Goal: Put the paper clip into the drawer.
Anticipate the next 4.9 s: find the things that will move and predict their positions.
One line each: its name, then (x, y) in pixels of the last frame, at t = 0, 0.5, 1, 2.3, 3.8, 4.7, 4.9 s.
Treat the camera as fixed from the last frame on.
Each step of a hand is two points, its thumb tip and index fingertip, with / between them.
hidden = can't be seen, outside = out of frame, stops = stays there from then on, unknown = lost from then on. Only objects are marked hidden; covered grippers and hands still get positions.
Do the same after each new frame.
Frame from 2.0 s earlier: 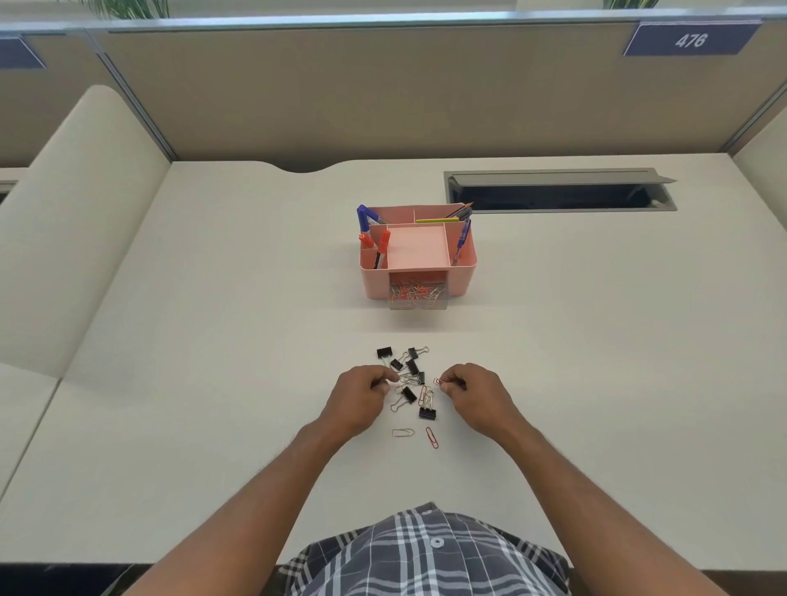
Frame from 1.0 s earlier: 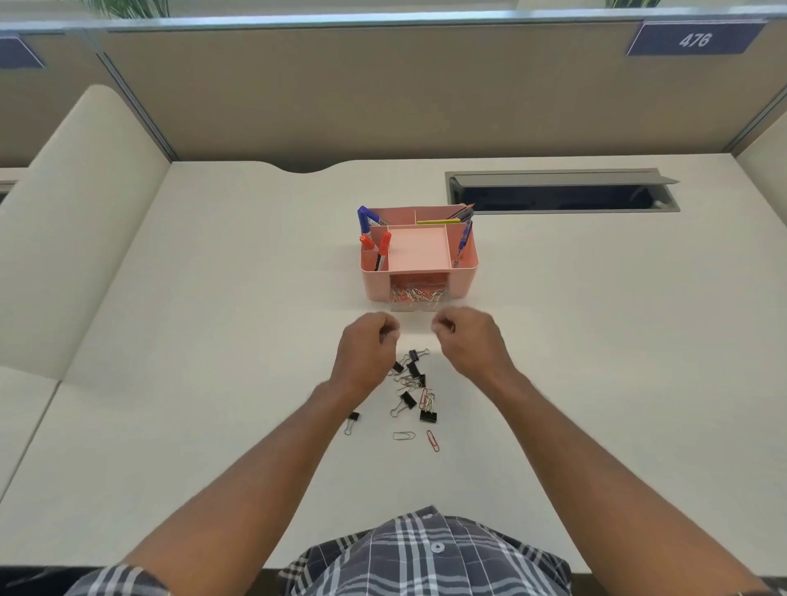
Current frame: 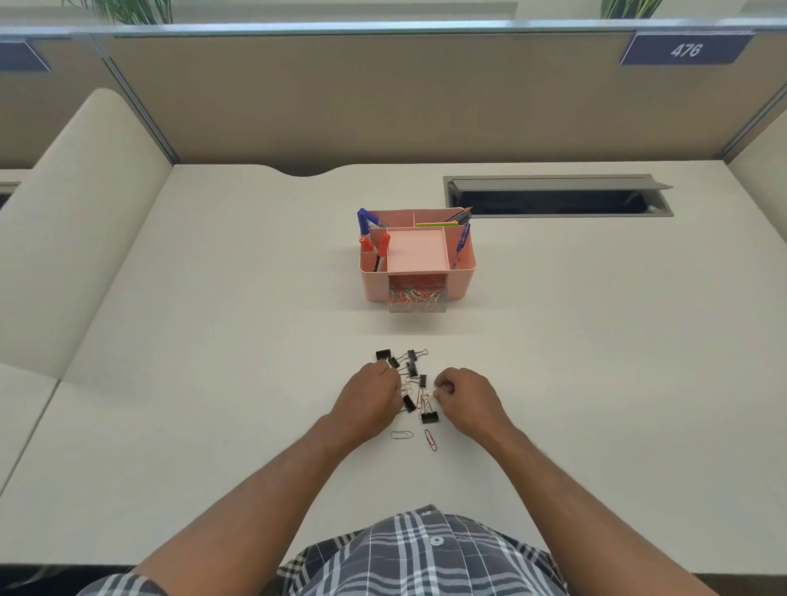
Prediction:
black binder clip: (429, 417) (429, 417) (429, 417) (429, 417) (449, 383) hidden hidden
orange paper clip: (421, 396) (423, 395) (430, 392) (436, 384) hidden hidden hidden
left hand: (394, 386)/(391, 390) (384, 384)/(389, 390) (393, 388)/(393, 390) (382, 388)/(384, 395) (394, 398)/(400, 386) (364, 390)/(379, 381) (384, 422)/(391, 419)
right hand: (441, 389)/(436, 385) (433, 394)/(420, 391) (443, 395)/(443, 399) (448, 382)/(445, 390) (457, 389)/(452, 382) (434, 391)/(423, 388) (425, 388)/(413, 387)

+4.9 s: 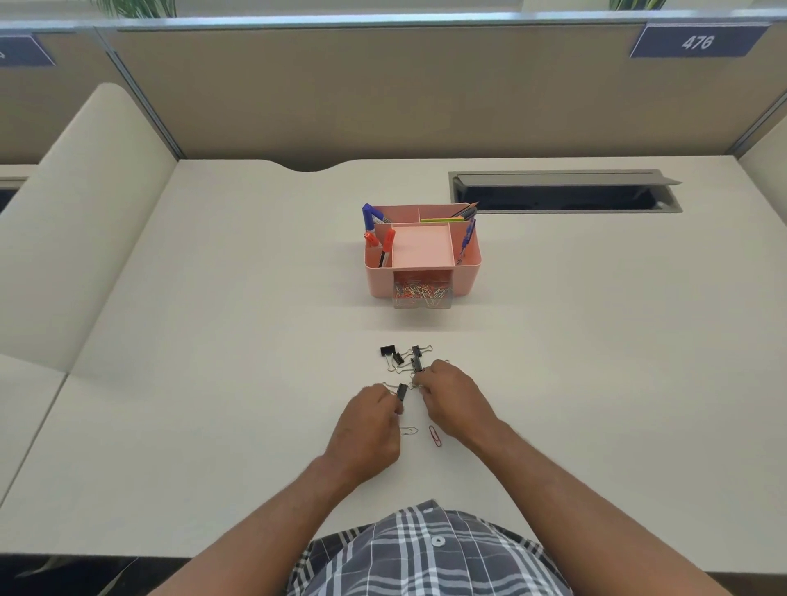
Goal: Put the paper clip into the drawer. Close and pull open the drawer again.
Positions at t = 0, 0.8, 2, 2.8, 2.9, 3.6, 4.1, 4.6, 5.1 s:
red paper clip: (435, 436) (435, 436) (435, 436) (427, 409) (430, 377) hidden hidden hidden hidden
silver paper clip: (407, 430) (392, 394) (404, 288) hidden hidden hidden hidden hidden hidden
silver paper clip: (417, 382) (426, 394) (439, 285) hidden hidden hidden hidden hidden hidden
left hand: (389, 418)/(396, 415) (382, 398)/(387, 401) (392, 295)/(405, 294) (363, 376)/(358, 353) (366, 376)/(360, 352) (373, 338)/(356, 312) (406, 301)/(384, 248) (397, 277)/(370, 257) (375, 304)/(357, 285)
right hand: (430, 384)/(417, 383) (437, 383)/(435, 391) (446, 290)/(436, 296) (438, 408)/(440, 415) (436, 378)/(435, 385) (473, 307)/(474, 281) (449, 300)/(465, 262) (447, 277)/(466, 270) (435, 315)/(436, 300)

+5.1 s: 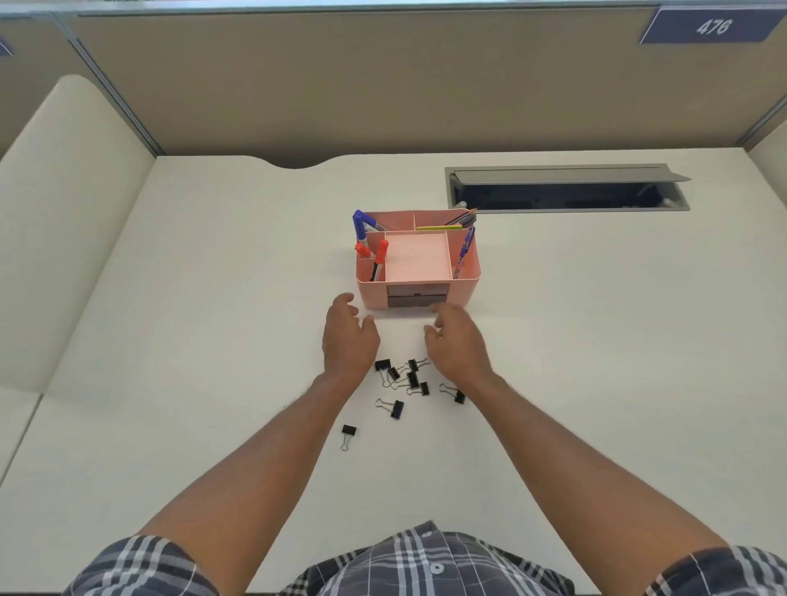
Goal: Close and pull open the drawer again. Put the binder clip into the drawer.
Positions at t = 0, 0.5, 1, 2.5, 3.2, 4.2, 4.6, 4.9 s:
clear plastic drawer: (417, 301) (415, 306) (416, 324) stops
black binder clip: (382, 365) (382, 365) (382, 365) (375, 367) (407, 311) (400, 323) stops
black binder clip: (413, 365) (413, 365) (413, 365) (428, 360) (425, 306) (418, 314) stops
black binder clip: (393, 374) (393, 374) (393, 374) (393, 374) (393, 374) (396, 374) (395, 344) (406, 308)
black binder clip: (412, 380) (412, 380) (412, 380) (412, 380) (412, 380) (414, 377) (431, 342) (437, 306)
left hand: (368, 317)/(349, 296) (372, 337)/(371, 309) (374, 347)/(383, 327) (365, 372)/(375, 361) (415, 316)/(405, 316) (392, 375)/(394, 372) (396, 348)/(395, 335) (402, 313)/(402, 313)
right hand: (432, 328)/(433, 311) (425, 334)/(417, 311) (447, 342)/(438, 323) (433, 365)/(428, 360) (436, 308)/(424, 309) (414, 384)/(416, 378) (427, 346)/(428, 346) (438, 308)/(437, 310)

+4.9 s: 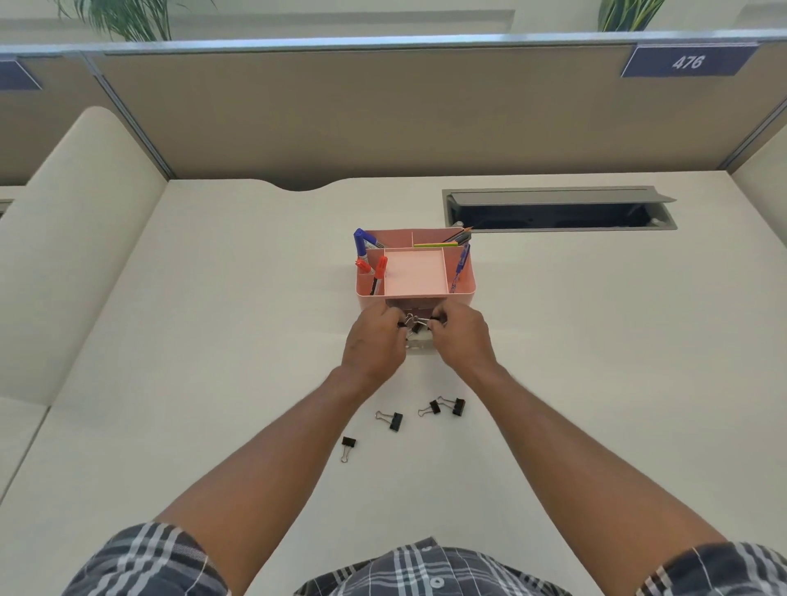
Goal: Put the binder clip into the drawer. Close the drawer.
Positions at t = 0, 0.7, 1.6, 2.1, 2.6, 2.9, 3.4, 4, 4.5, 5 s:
clear plastic drawer: (418, 337) (418, 337) (418, 337) (418, 337) (418, 337) (418, 337) (418, 337) (418, 337) (418, 337) (415, 316)
black binder clip: (434, 407) (434, 407) (434, 407) (432, 411) (430, 414) (430, 405) (432, 395) (429, 323) hidden hidden
black binder clip: (395, 421) (395, 421) (412, 322) hidden hidden hidden hidden hidden hidden hidden
black binder clip: (457, 407) (457, 406) (431, 323) hidden hidden hidden hidden hidden hidden hidden
black binder clip: (348, 442) (348, 442) (348, 442) (351, 436) (354, 430) (384, 390) (392, 383) (410, 323) hidden hidden
left hand: (401, 326)/(401, 326) (395, 430)/(401, 403) (402, 329)/(408, 322) (367, 399)/(372, 397) (360, 431)/(354, 425) (379, 400)/(383, 381) (390, 387)/(386, 380) (402, 326)/(402, 326) (384, 354)/(351, 310) (396, 321)/(375, 288)
right hand: (436, 321)/(434, 323) (455, 412)/(455, 392) (438, 325)/(427, 324) (420, 387)/(412, 381) (433, 398)/(429, 391) (435, 389)/(431, 389) (436, 396)/(428, 390) (434, 323)/(429, 321) (446, 343)/(478, 300) (439, 323)/(452, 287)

